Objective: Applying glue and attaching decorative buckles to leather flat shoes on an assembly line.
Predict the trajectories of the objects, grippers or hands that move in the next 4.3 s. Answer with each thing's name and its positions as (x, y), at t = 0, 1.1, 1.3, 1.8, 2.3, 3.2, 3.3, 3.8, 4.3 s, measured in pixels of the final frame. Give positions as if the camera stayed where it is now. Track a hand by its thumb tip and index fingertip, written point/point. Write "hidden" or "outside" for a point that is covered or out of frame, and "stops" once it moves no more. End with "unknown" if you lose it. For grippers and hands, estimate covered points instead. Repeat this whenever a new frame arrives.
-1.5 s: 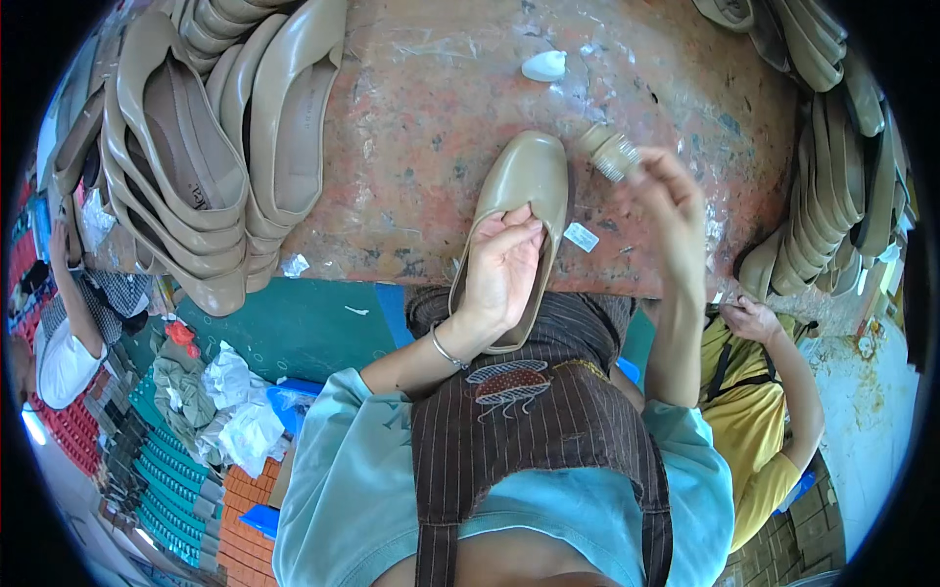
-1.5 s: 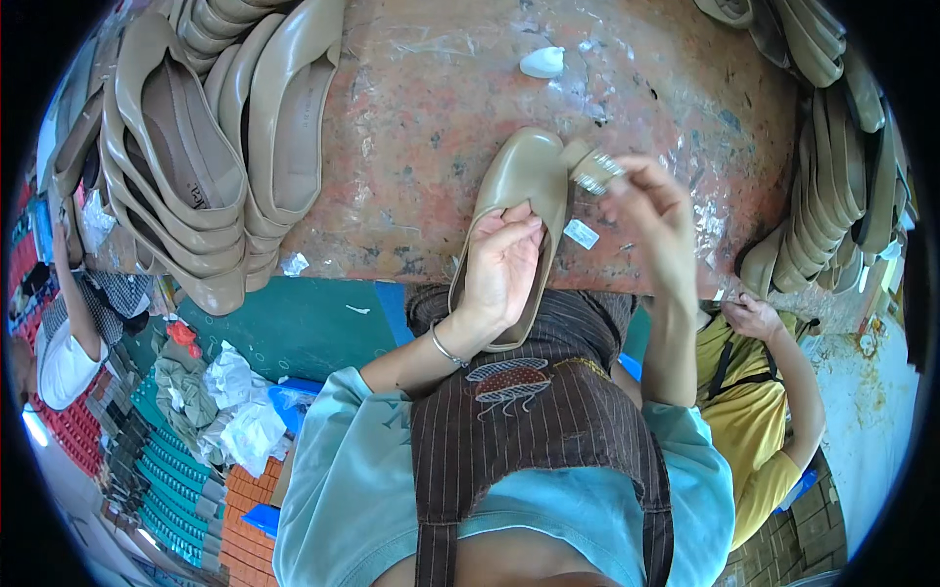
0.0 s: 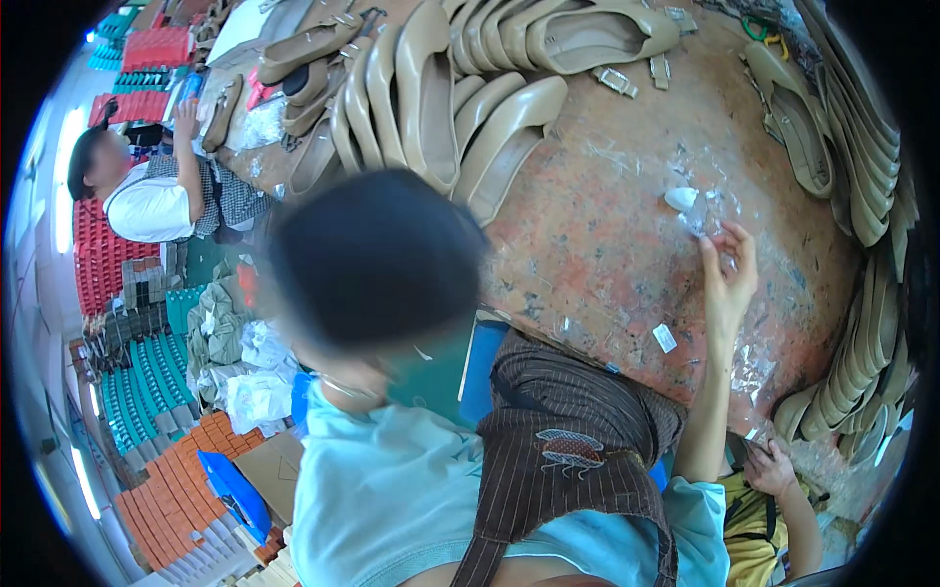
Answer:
small white glue bottle: (680, 198) (749, 286) (720, 314) (687, 304) (683, 295) (677, 294) stops
beige flat shoe: (427, 95) (622, 314) (622, 319) (622, 313) stops
left hand: (328, 304)/(324, 217) (579, 298)/(584, 272) (580, 330)/(585, 298) (638, 301)/(638, 287) (641, 293)/(644, 287) (642, 289)/(649, 280) stops
right hand: (705, 241)/(717, 226) (726, 285)/(735, 273) (699, 319)/(712, 305) (671, 317)/(686, 302) (673, 310)/(685, 295) (672, 308)/(683, 300) stops

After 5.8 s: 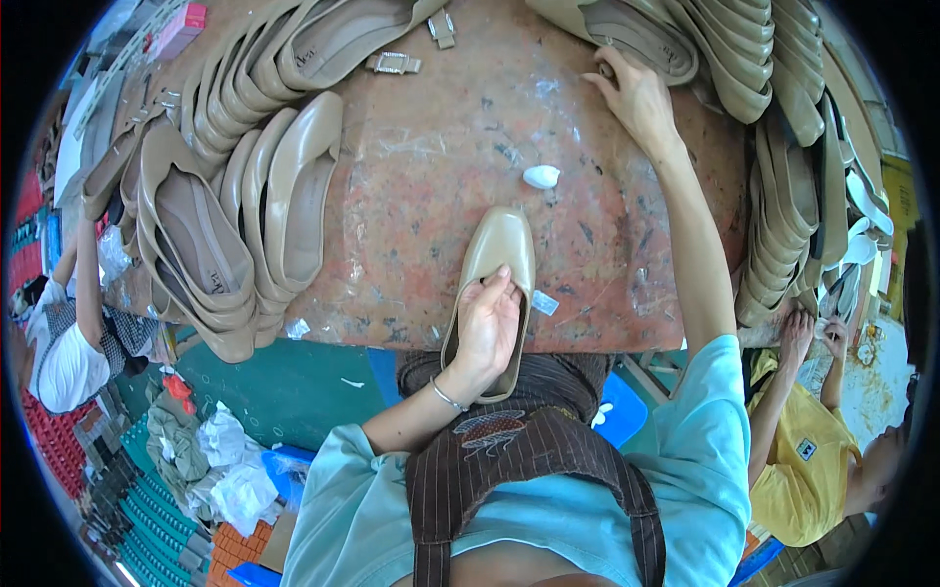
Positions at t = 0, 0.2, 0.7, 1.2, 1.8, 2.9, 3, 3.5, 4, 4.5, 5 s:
small white glue bottle: (540, 178) (540, 178) (540, 178) (540, 178) (540, 178) (546, 181) (568, 187) (578, 278) (521, 264) stops
beige flat shoe: hidden hidden hidden hidden hidden (194, 212) (221, 211) (477, 302) stops
beige strap with metal buckle: (607, 69) (632, 115) (672, 215) (506, 253) (494, 249) hidden hidden hidden hidden hidden hidden
beige strap with metal buckle: hidden (624, 126) (641, 224) stops
left hand: (502, 270)/(499, 269) (500, 271)/(499, 266) (496, 270)/(498, 264) (501, 270)/(507, 251) (499, 257)/(509, 248) (165, 231)/(145, 188) (184, 240)/(157, 176) (456, 335)/(447, 288) (489, 282)/(480, 251) (492, 284)/(485, 246) (495, 285)/(487, 248)
right hand: (599, 73)/(606, 58) (640, 134)/(642, 123) (688, 227)/(684, 219) (527, 251)/(531, 247) (520, 258)/(533, 243) (552, 186)/(565, 168) (561, 195)/(574, 182) (567, 281)/(574, 260) (521, 274)/(529, 253) (520, 269)/(529, 254) (526, 270)/(537, 261)

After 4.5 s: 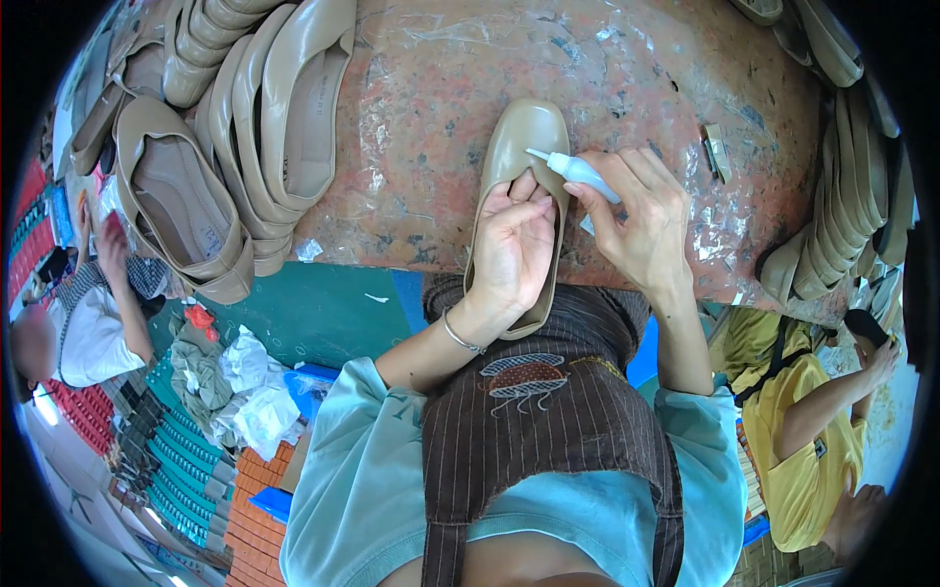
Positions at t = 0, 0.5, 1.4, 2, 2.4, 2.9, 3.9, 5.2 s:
small white glue bottle: (579, 173) (585, 176) (635, 117) stops
beige flat shoe: (519, 213) (520, 212) (523, 212) (523, 212) (519, 214) (516, 216) (86, 276) (127, 141)
beige strap with metal buckle: (717, 153) (717, 153) (717, 153) (729, 178) (532, 159) (528, 152) hidden (109, 107)
left hand: (542, 199)/(534, 153) (545, 200)/(537, 156) (534, 208)/(521, 177) (529, 196)/(519, 172) (530, 186)/(533, 155) (531, 186)/(538, 160) (59, 361)/(40, 313) (152, 223)/(131, 207)
right hand: (578, 185)/(590, 167) (587, 186)/(601, 177) (621, 121)/(631, 96) (735, 190)/(736, 176) (557, 158)/(555, 148) (551, 148)/(550, 139) (758, 84)/(761, 68) outside

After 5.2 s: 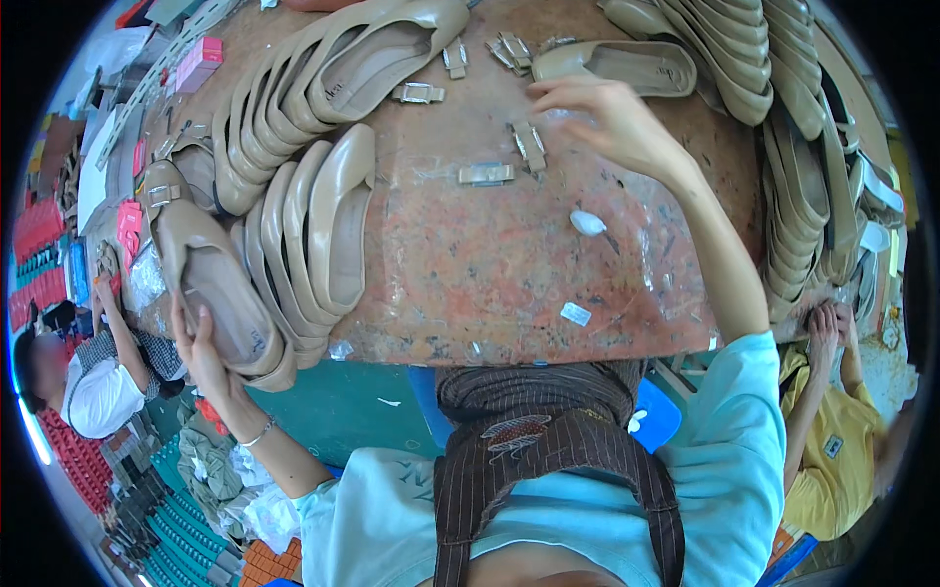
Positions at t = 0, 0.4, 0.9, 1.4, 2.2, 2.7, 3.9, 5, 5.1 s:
small white glue bottle: (587, 223) (586, 224) (639, 231) (630, 279) (614, 285) (592, 282) (564, 287) (573, 290) (573, 289)
beige flat shoe: hidden (429, 398) (449, 382) (557, 322) (547, 331) (536, 320) (524, 326) stops
beige flat shoe: (217, 291) (430, 262) (454, 237) (439, 284) stops
left hand: (200, 309)/(178, 290) (395, 282)/(378, 241) (409, 271)/(405, 273) (522, 344)/(514, 316) (548, 345)/(540, 304) (540, 297)/(545, 280) (533, 297)/(533, 288) stops
right hand: (563, 121)/(547, 103) (583, 234)/(591, 202) (616, 228)/(622, 212) (611, 284)/(618, 266) (599, 291)/(605, 273) (582, 287)/(583, 269) (567, 296)/(570, 278) (573, 297)/(584, 290) (575, 297)/(585, 290)

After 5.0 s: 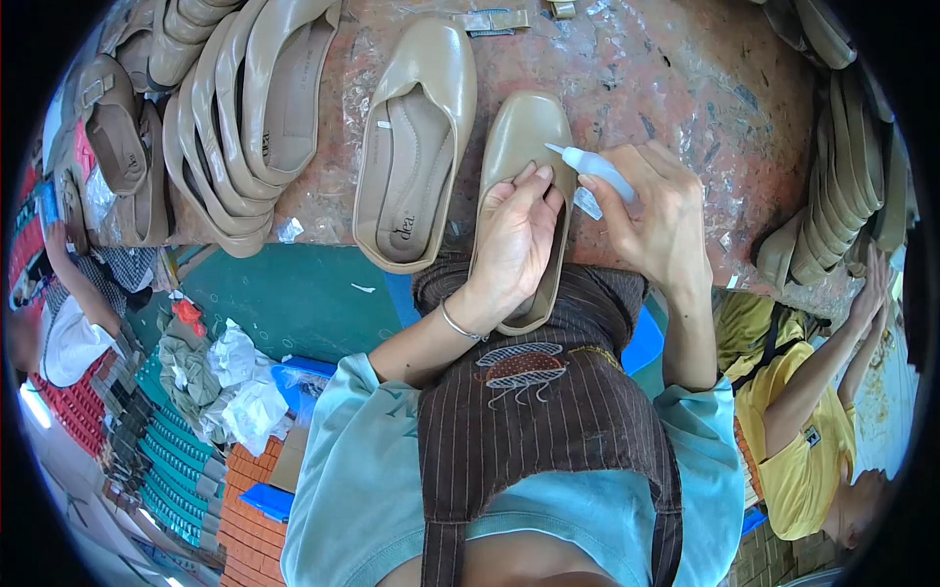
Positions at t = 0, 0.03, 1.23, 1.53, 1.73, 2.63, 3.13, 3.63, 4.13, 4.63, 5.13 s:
small white glue bottle: (595, 169) (595, 168) (676, 90) (682, 90) (682, 90) (682, 90) (682, 90) (682, 90) (682, 90) (662, 155) (577, 170)
beige flat shoe: (523, 208) (523, 208) (522, 209) (518, 210) (526, 206) (525, 213) (511, 287) (118, 124) (114, 151) stops
beige flat shoe: (414, 145) (414, 145) (414, 145) (414, 145) (414, 145) (414, 145) (414, 145) (440, 164) (511, 173) (517, 196) (515, 203)
beige strap with metal buckle: (561, 7) (561, 7) (561, 7) (561, 7) outside (532, 145) (493, 301) (170, 199) (65, 168) stops
left hand: (538, 172)/(541, 159) (538, 172)/(541, 159) (537, 177)/(530, 169) (536, 176)/(527, 173) (540, 178)/(531, 170) (526, 169)/(539, 145) (481, 258)/(524, 213) unknown
right hand: (593, 179)/(609, 172) (596, 179)/(611, 173) (683, 112)/(701, 94) (581, 39)/(612, 32) outside (552, 170)/(550, 126) (629, 162)/(624, 139) (487, 210)/(521, 122) (666, 117)/(696, 103) (636, 157)/(645, 140) (570, 187)/(585, 163)

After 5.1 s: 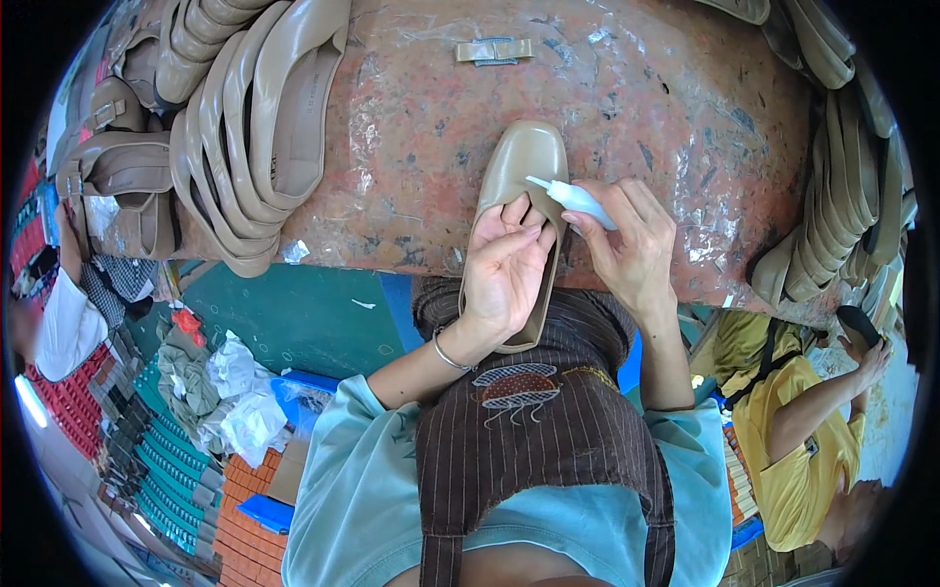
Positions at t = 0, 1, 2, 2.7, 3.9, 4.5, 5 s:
small white glue bottle: (576, 200) (573, 195) (665, 107) stops
beige flat shoe: (515, 232) (512, 231) (512, 233) (511, 230) (314, 238) (101, 139) (56, 188)
beige strap with metal buckle: (493, 51) (493, 51) (493, 51) (545, 165) hidden hidden hidden
left hand: (536, 226)/(529, 175) (536, 224)/(531, 181) (529, 226)/(515, 201) (530, 210)/(534, 169) (222, 280)/(226, 222) (89, 118)/(87, 118) unknown
right hand: (569, 215)/(584, 191) (573, 204)/(592, 196) (583, 108)/(574, 75) (566, 169)/(562, 162) (729, 196)/(737, 189) unknown

